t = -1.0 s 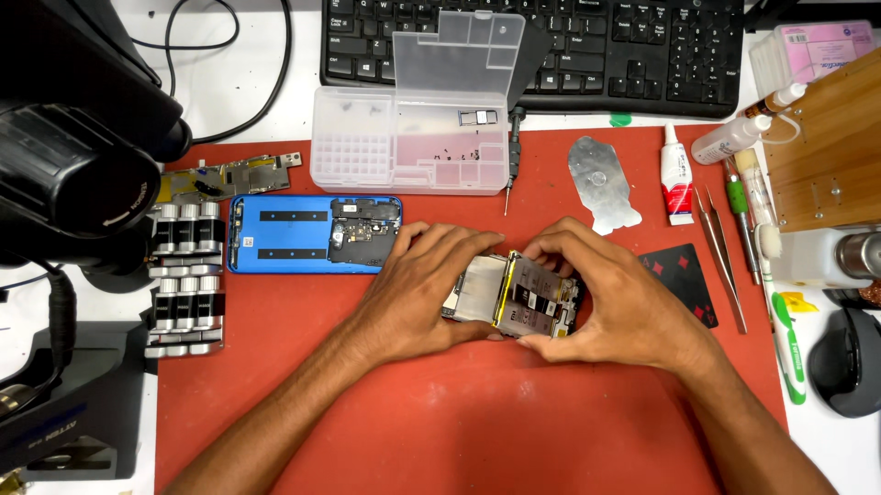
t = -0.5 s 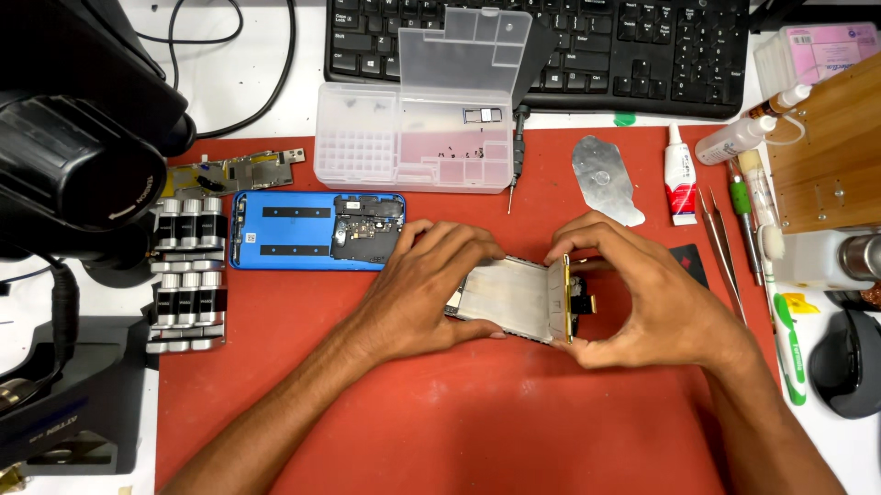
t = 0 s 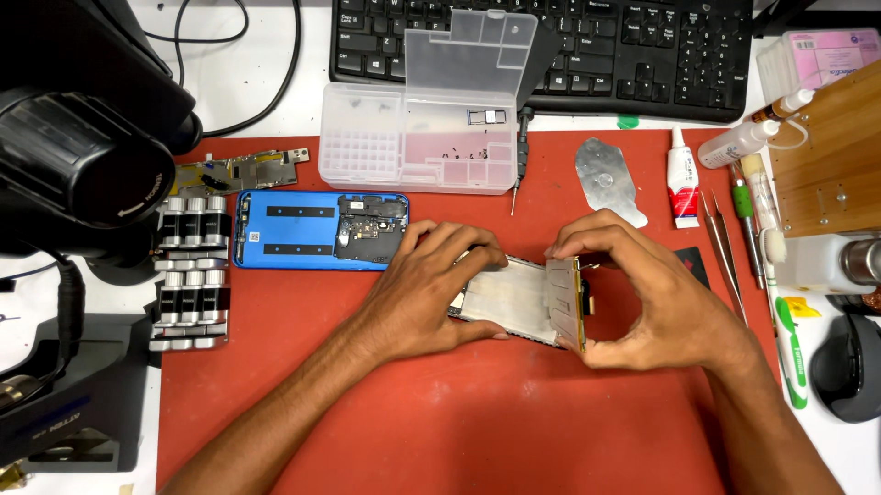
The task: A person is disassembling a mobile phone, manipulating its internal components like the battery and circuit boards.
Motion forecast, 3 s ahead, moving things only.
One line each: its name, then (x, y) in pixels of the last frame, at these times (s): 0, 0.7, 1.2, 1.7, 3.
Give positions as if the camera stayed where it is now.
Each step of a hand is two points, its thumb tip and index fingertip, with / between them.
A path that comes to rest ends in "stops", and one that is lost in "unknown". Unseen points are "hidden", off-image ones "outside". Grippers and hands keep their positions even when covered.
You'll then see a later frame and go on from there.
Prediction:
silver phone battery with yellow edges: (566, 302) (551, 303) (569, 272) (590, 262) (595, 257)
left hand: (505, 335)/(502, 265) (504, 334)/(503, 264) (505, 334)/(502, 264) (517, 315)/(507, 281) (492, 301)/(496, 303)
right hand: (576, 338)/(556, 258) (545, 336)/(552, 255) (555, 329)/(574, 227) (594, 316)/(577, 205) (616, 294)/(566, 197)

